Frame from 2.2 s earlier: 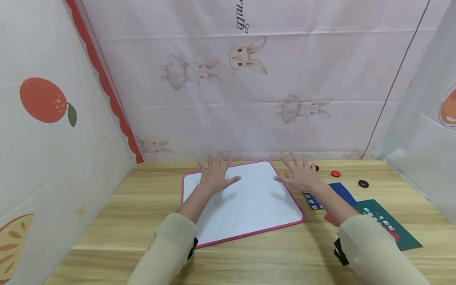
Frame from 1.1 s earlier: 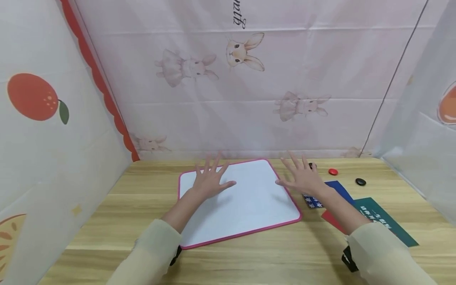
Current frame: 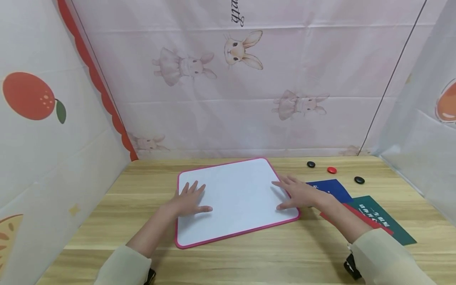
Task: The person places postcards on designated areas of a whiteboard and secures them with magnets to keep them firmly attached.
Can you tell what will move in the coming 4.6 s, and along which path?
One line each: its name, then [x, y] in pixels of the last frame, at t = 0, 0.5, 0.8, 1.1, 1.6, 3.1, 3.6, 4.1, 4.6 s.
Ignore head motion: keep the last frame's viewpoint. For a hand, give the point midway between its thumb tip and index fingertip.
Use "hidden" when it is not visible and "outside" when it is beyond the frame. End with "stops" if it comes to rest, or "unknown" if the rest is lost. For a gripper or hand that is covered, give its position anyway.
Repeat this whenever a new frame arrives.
left hand: [205, 196] [200, 211] [201, 211] [201, 209] [200, 206] [196, 209] [197, 212] [198, 211] [194, 190]
right hand: [271, 195] [272, 201] [272, 202] [272, 204] [272, 210] [271, 209] [273, 212] stops

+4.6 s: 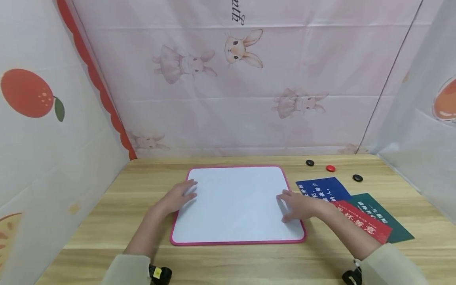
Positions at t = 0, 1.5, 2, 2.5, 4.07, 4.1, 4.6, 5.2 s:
blue postcard with white text: [323, 190] [323, 190] [323, 190] [323, 190] [330, 191] [330, 190] [333, 190] [328, 189]
left hand: [194, 189] [180, 187] [181, 187] unknown
right hand: [275, 208] [311, 188] [332, 194] [337, 201] [316, 181] [317, 180] [329, 175] [331, 177]

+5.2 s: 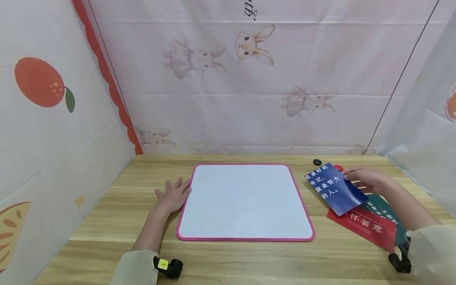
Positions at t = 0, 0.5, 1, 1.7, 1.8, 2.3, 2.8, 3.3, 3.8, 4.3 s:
blue postcard with white text: [336, 189] [327, 188] [319, 188] [309, 188] [308, 188] [300, 188] [290, 188] [282, 189] [279, 192] [279, 193]
right hand: [340, 177] [330, 178] [321, 178] [312, 178] [311, 178] [306, 179] [296, 179] [290, 180] [287, 183] [288, 188]

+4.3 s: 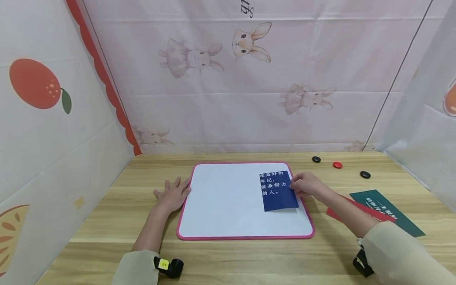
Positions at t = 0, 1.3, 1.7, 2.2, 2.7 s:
right hand: [287, 186] [287, 186] [287, 185] [290, 182] [319, 155]

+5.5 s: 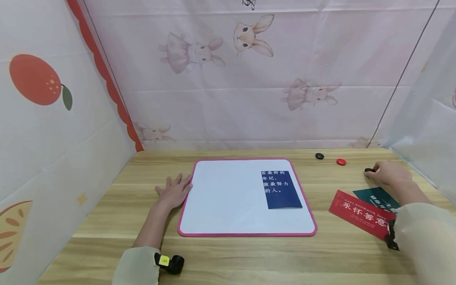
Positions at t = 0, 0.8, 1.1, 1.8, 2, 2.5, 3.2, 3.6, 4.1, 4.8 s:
round black magnet: hidden [362, 166] [357, 164] [349, 161] [345, 162] [337, 161] [328, 159] [322, 158] [314, 158] [305, 159]

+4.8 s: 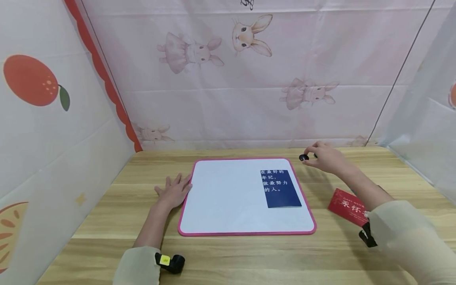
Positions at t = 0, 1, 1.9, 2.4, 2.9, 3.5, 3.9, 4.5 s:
round black magnet: [304, 158] [292, 161] [281, 163] [278, 165] [276, 168] [274, 169] stops
right hand: [301, 160] [289, 163] [278, 165] [275, 167] [273, 168] [272, 170] [272, 172] [273, 174]

